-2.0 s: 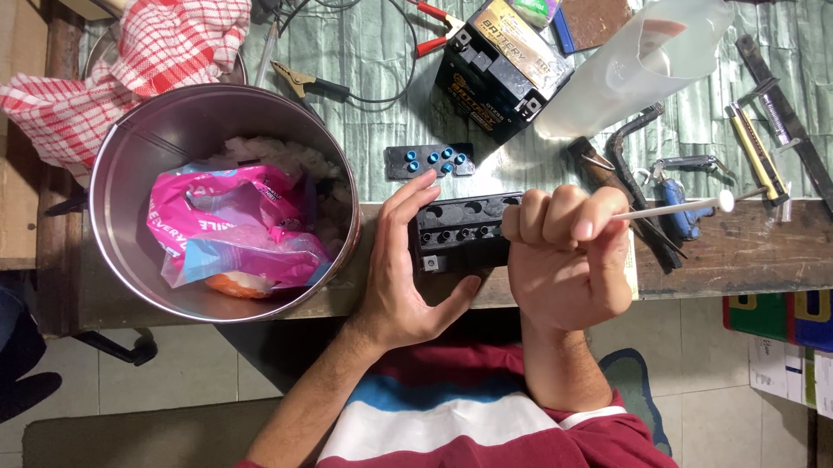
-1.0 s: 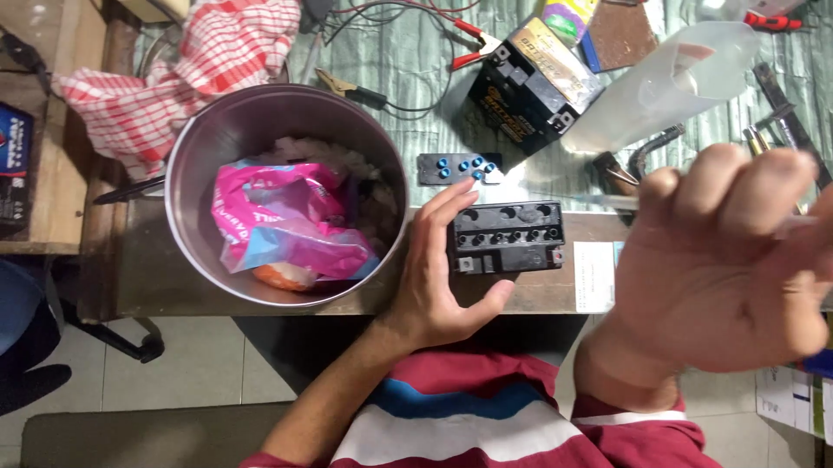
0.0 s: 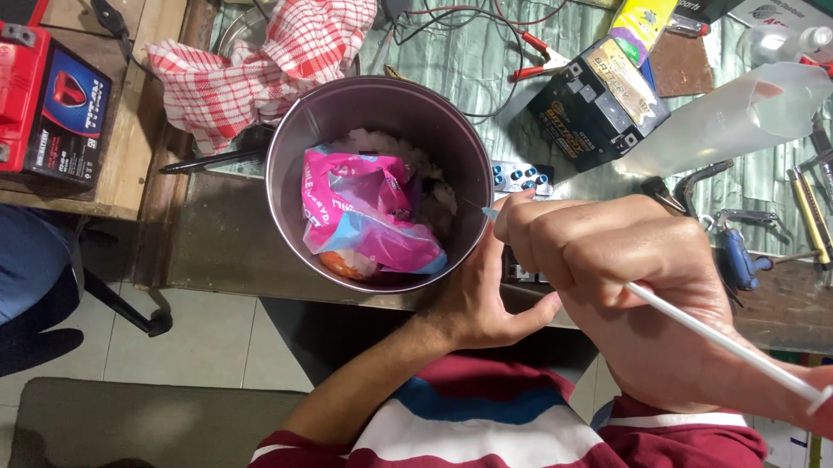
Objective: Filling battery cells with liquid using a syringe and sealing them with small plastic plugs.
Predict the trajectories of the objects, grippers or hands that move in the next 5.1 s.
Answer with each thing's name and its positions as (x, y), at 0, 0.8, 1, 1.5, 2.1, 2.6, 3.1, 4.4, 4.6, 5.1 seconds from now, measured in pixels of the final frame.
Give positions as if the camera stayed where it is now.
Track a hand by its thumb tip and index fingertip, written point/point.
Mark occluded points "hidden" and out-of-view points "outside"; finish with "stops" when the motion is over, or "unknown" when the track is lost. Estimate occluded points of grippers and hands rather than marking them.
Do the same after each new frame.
clear syringe with white plunger: (622, 283) (582, 266) (573, 259) (548, 256) (532, 247) (528, 244) (540, 243) (549, 243) (542, 241) (588, 250)

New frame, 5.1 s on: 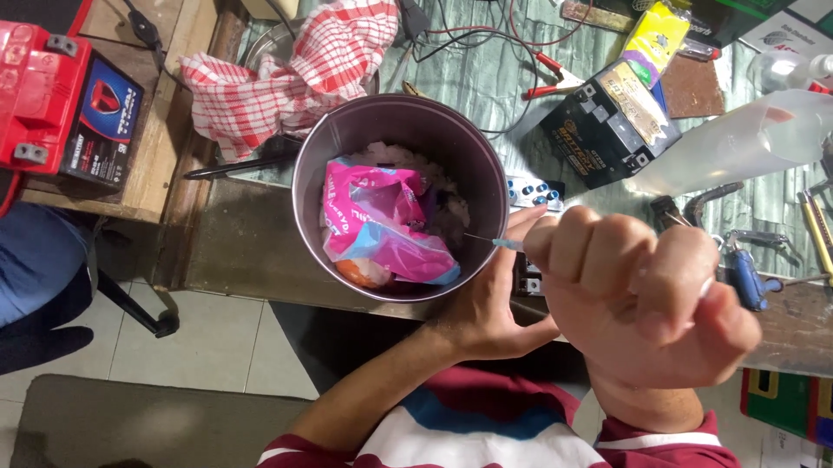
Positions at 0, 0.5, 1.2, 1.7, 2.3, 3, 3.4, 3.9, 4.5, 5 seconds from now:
clear syringe with white plunger: (605, 266) outside (774, 272) (745, 267) (743, 269) (717, 266) (710, 265) (716, 263) (711, 268) (708, 269)
small black battery with open cells: (553, 268) (583, 264) (610, 269) (598, 272) stops
left hand: (570, 315)/(546, 215) (577, 303)/(552, 222) (603, 308)/(576, 227) (593, 311)/(571, 231) (580, 311)/(563, 223) stops
right hand: (708, 289)/(647, 332) outside outside/(795, 304) outside/(765, 302) outside/(769, 304) (768, 274)/(732, 298) (748, 272)/(727, 274) (770, 265)/(734, 269) (754, 271)/(726, 289) (737, 276)/(708, 288)

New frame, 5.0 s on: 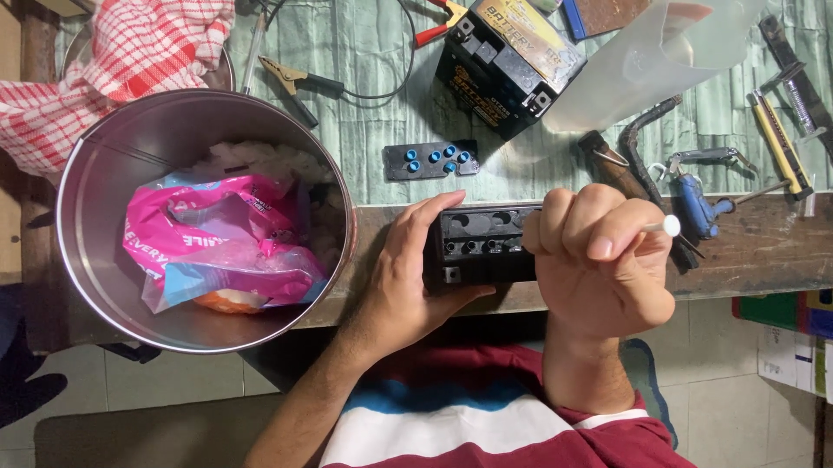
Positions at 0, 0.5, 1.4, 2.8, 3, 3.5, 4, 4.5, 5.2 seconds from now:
clear syringe with white plunger: (592, 235) (593, 232) (595, 237) (604, 235) (607, 237) (608, 233) (615, 245) (611, 253) (617, 258)
left hand: (492, 289)/(458, 195) (499, 303)/(443, 185) (518, 238)/(513, 238) (520, 237)/(509, 239) (519, 237)/(509, 242) (516, 235)/(510, 237) (516, 231)/(509, 239) (521, 236)/(511, 240) (520, 237)/(511, 242)
right hand: (623, 239)/(594, 258) (634, 228)/(610, 235) (632, 239)/(608, 256) (626, 241)/(611, 254) (638, 238)/(619, 255) (627, 236)/(615, 245) (642, 248)/(620, 249) (643, 262)/(616, 270) (634, 262)/(611, 271)

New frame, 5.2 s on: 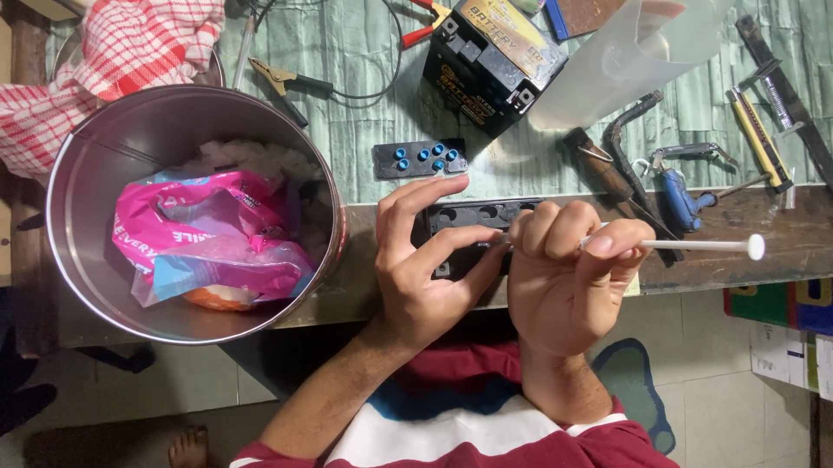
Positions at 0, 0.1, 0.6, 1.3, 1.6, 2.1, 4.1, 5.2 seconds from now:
clear syringe with white plunger: (594, 243) (592, 238) (597, 240) (612, 244) (684, 245) (579, 210) hidden (534, 223)
round metal waste tin with pink wrapper inside: (194, 214) (194, 214) (194, 214) (194, 214) (196, 216) (240, 222) (191, 217) (180, 219)
left hand: (503, 228)/(494, 233) (503, 228)/(492, 233) (509, 234)/(493, 233) (411, 330)/(390, 358) (331, 289)/(33, 332) (327, 310)/(107, 249) (330, 268)/(59, 296) (462, 279)/(417, 189)
right hand: (609, 246)/(588, 255) (623, 242)/(591, 246) (612, 248)/(598, 255) (628, 249)/(615, 264) (707, 260)/(701, 272) (610, 334)/(607, 294) unknown

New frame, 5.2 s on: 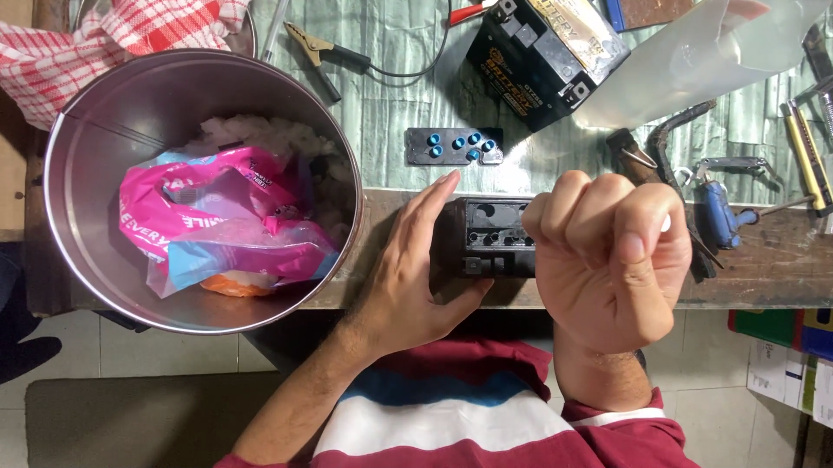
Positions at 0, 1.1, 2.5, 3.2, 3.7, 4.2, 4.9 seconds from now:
clear syringe with white plunger: (592, 231) (550, 231) (558, 235) (575, 236) (575, 233) (581, 242) (580, 240)
left hand: (488, 278)/(452, 179) (489, 283)/(454, 183) (494, 236)/(490, 228) (496, 236)/(494, 233) (495, 235)/(494, 232) (496, 235)/(497, 232) (501, 235)/(503, 229)
right hand: (621, 238)/(620, 254) (586, 241)/(557, 262) (596, 243)/(566, 245) (642, 226)/(614, 236) (625, 231)/(616, 217) (653, 241)/(642, 239) (626, 233)/(631, 236)

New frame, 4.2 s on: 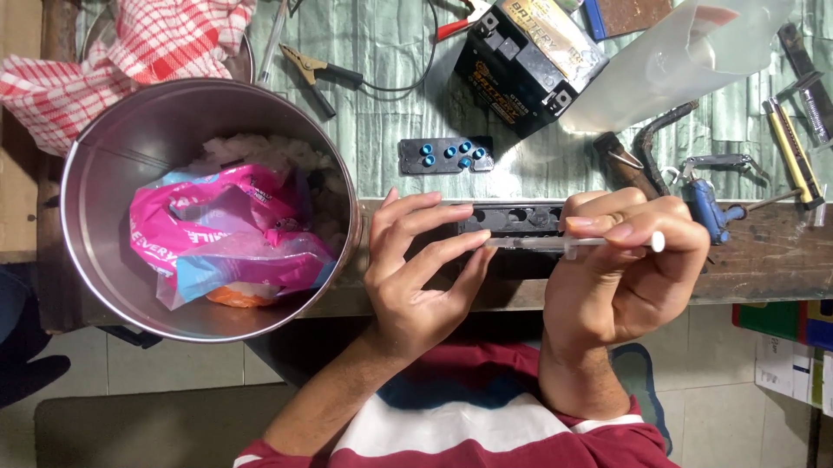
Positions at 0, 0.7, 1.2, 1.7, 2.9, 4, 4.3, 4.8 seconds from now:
right hand: (627, 240)/(620, 238) (605, 234)/(610, 236) unknown

